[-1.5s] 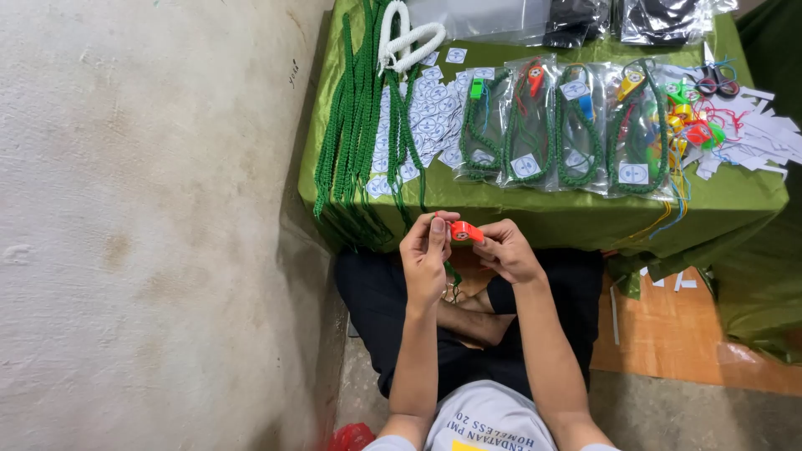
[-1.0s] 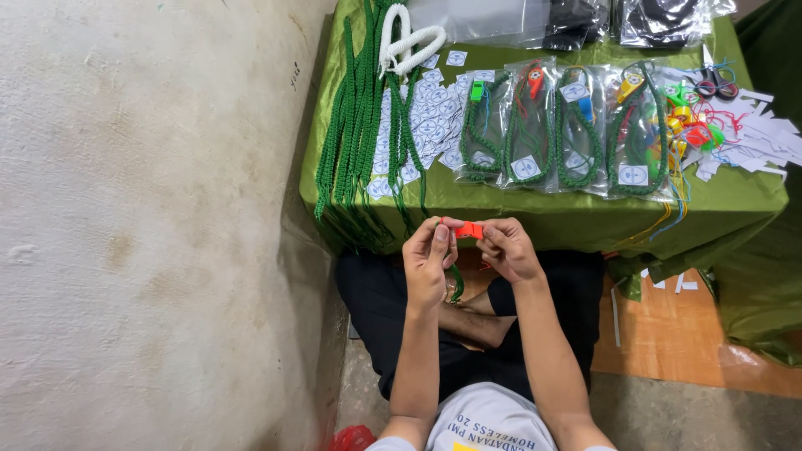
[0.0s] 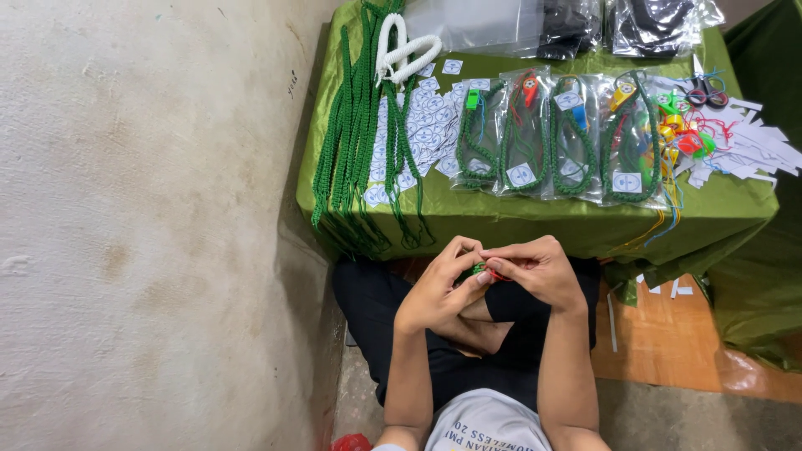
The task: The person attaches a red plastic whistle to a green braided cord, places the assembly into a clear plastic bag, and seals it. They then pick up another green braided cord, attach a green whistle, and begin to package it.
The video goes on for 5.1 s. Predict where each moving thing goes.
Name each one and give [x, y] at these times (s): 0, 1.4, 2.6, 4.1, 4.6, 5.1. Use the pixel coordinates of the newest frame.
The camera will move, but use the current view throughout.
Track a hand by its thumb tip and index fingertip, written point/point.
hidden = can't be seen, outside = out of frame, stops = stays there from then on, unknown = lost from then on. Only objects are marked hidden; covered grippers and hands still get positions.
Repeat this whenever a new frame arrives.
red plastic whistle: [494, 273] [467, 308] [464, 282] [495, 304] [500, 313] [506, 293]
green braided cord: [477, 268] [454, 280] hidden [490, 279] [498, 286] [489, 265]
left hand: [489, 274]/[486, 277] [471, 282]/[473, 283] [464, 267]/[459, 262] [502, 284]/[508, 250] [502, 294]/[513, 263] [507, 271]/[509, 252]
right hand: [493, 263]/[487, 258] [474, 274]/[479, 279] [466, 280]/[468, 281] [509, 242]/[508, 241] [515, 237]/[517, 236] [526, 228]/[513, 222]

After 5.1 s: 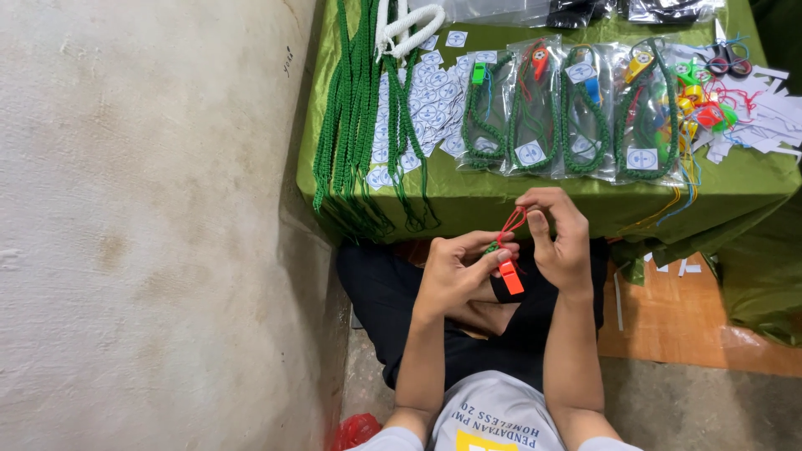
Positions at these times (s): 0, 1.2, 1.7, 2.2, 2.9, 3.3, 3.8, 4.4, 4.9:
red plastic whistle: [510, 277] [420, 229] [476, 254] [489, 279] [505, 287] [480, 277] [461, 264] [457, 255] [453, 247]
green braided cord: [493, 248] [514, 206] [521, 205] [537, 203] [533, 203] [524, 203] [482, 176] [481, 168] [480, 166]
left hand: [511, 255]/[513, 235] [414, 207]/[396, 185] [509, 260]/[505, 201] [515, 247]/[533, 231] [512, 236]/[530, 225] [502, 245]/[513, 244] [474, 229]/[483, 227] [471, 218]/[477, 219] [470, 216]/[476, 217]
right hand: [531, 210]/[518, 204] [570, 249]/[562, 233] [551, 229]/[534, 209] [557, 197]/[560, 159] [559, 191]/[564, 156] [534, 195]/[545, 166] [518, 87]/[510, 90] [532, 23]/outside [523, 28]/[538, 18]

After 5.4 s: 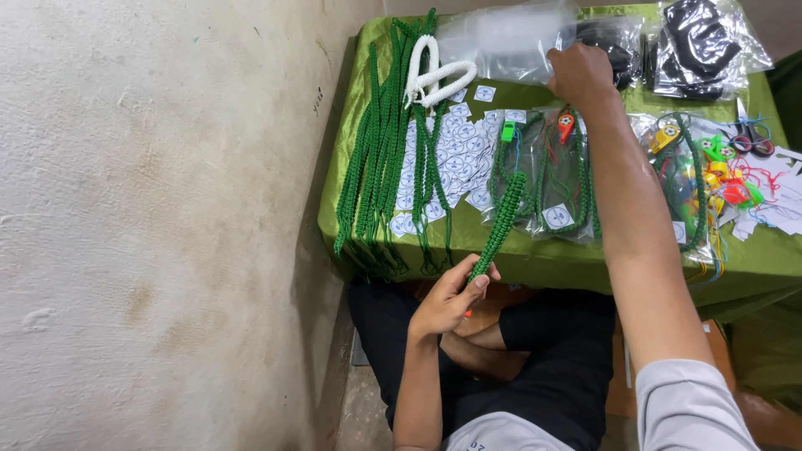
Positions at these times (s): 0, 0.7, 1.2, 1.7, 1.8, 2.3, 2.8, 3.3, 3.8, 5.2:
red plastic whistle: [467, 313] [468, 310] [464, 310] [465, 308] [466, 306] hidden hidden hidden [452, 231] [452, 231]
green braided cord: [501, 225] [501, 219] [499, 218] [503, 216] [502, 215] [459, 177] [477, 119] [475, 167] stops
clear plastic bag: [516, 43] [559, 41] [572, 42] [567, 45] [569, 45] [611, 26] [591, 66] [563, 124] [568, 196] [497, 302]
left hand: [488, 279]/[495, 279] [489, 274]/[495, 273] [485, 274]/[491, 273] [486, 273]/[492, 272] [485, 271]/[491, 271] [463, 218]/[466, 214] [475, 149]/[457, 143] [521, 204]/[522, 161] [466, 229]/[469, 222] [402, 263]/[409, 260]
right hand: [562, 77]/[559, 60] [568, 69]/[601, 71] [580, 69]/[613, 55] [584, 71]/[597, 70] [586, 69]/[598, 64] outside unknown

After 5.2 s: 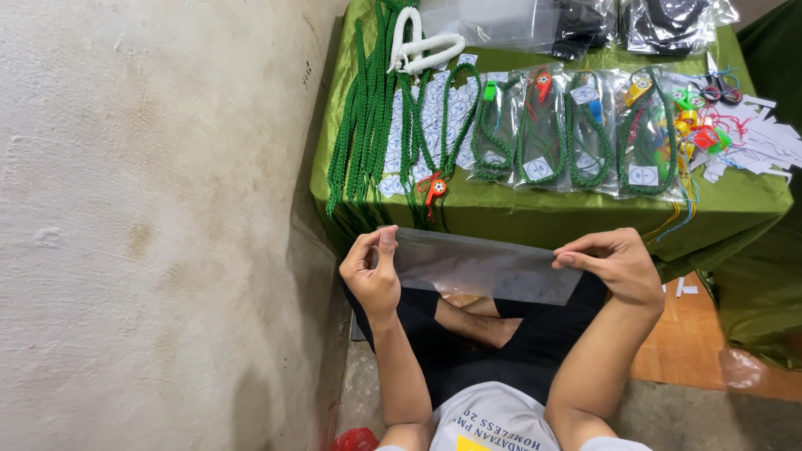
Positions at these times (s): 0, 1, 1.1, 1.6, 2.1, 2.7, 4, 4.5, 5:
clear plastic bag: [482, 267] [495, 281] [483, 302] [458, 278] [464, 280] [437, 259] [432, 293] [425, 275] [435, 293]
left hand: [389, 230]/[396, 228] [432, 231]/[435, 224] [437, 231]/[443, 223] [441, 236]/[448, 223] [464, 253]/[464, 248] [352, 247]/[357, 239] [406, 259]/[412, 258] [368, 248]/[377, 245] [403, 258]/[392, 245]
right hand: [563, 261]/[561, 255] [534, 258]/[542, 234] [488, 285]/[494, 257] [468, 257]/[464, 256] [475, 258]/[471, 256] [519, 273]/[510, 267] [458, 277]/[450, 272] [477, 272]/[471, 265] [471, 271]/[467, 265]

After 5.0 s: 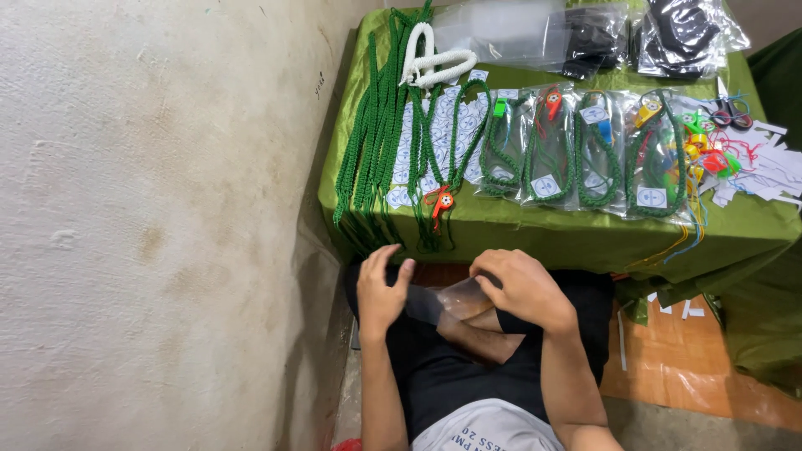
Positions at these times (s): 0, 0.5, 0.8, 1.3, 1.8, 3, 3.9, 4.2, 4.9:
red plastic whistle: [444, 203] [444, 203] [444, 203] [442, 198] [479, 164] [628, 279] hidden hidden hidden
green braided cord: [459, 134] [459, 134] [459, 134] [456, 141] [475, 72] [607, 254] [564, 264] [561, 269] [540, 293]
clear plastic bag: [441, 301] [455, 273] [449, 310] [444, 312] [452, 314] [482, 287] [484, 289] [482, 293] [479, 312]
left hand: [410, 264]/[400, 250] [448, 268]/[453, 267] [438, 287]/[444, 286] [434, 287]/[439, 285] [443, 295]/[450, 292] [479, 280]/[476, 275] [486, 286]/[480, 273] [482, 286]/[479, 276] [490, 303]/[488, 291]
right hand: [479, 279]/[475, 274] [462, 163]/[464, 153] [451, 122]/[468, 116] [458, 130]/[465, 130] [483, 82]/[487, 81] [635, 280]/[632, 254] [616, 270]/[599, 248] [613, 270]/[595, 253] [590, 292]/[571, 273]

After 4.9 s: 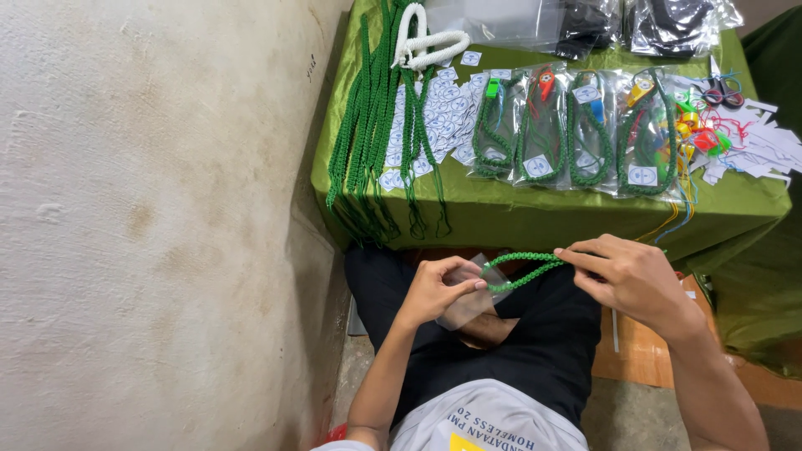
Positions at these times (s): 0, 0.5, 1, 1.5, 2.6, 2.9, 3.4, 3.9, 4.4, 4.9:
red plastic whistle: hidden hidden [545, 285] [515, 265] [486, 288] [475, 294] [482, 310] [476, 310] [483, 305] [482, 303]
green braided cord: [528, 268] [495, 296] [493, 297] [457, 325] [454, 328] [448, 328] [448, 331] [452, 329] [453, 319] [446, 325]
clear plastic bag: [471, 296] [475, 326] [467, 328] [470, 322] [458, 323] [454, 325] [460, 326] [457, 323] [464, 322] [456, 324]
left hand: [481, 286]/[479, 275] [502, 308]/[502, 298] [501, 322]/[497, 300] [500, 305]/[495, 286] [479, 283]/[479, 267] [478, 300]/[476, 269] [478, 313]/[475, 283] [476, 313]/[472, 277] [481, 311]/[474, 278] [480, 310]/[468, 274]
right hand: [579, 271]/[560, 253] [514, 297]/[510, 281] [514, 301]/[502, 270] [522, 272]/[518, 258] [489, 305]/[494, 297] [482, 306]/[482, 298] [498, 299]/[482, 282] [517, 284]/[509, 285] [515, 250]/[511, 240] [486, 283]/[475, 274]

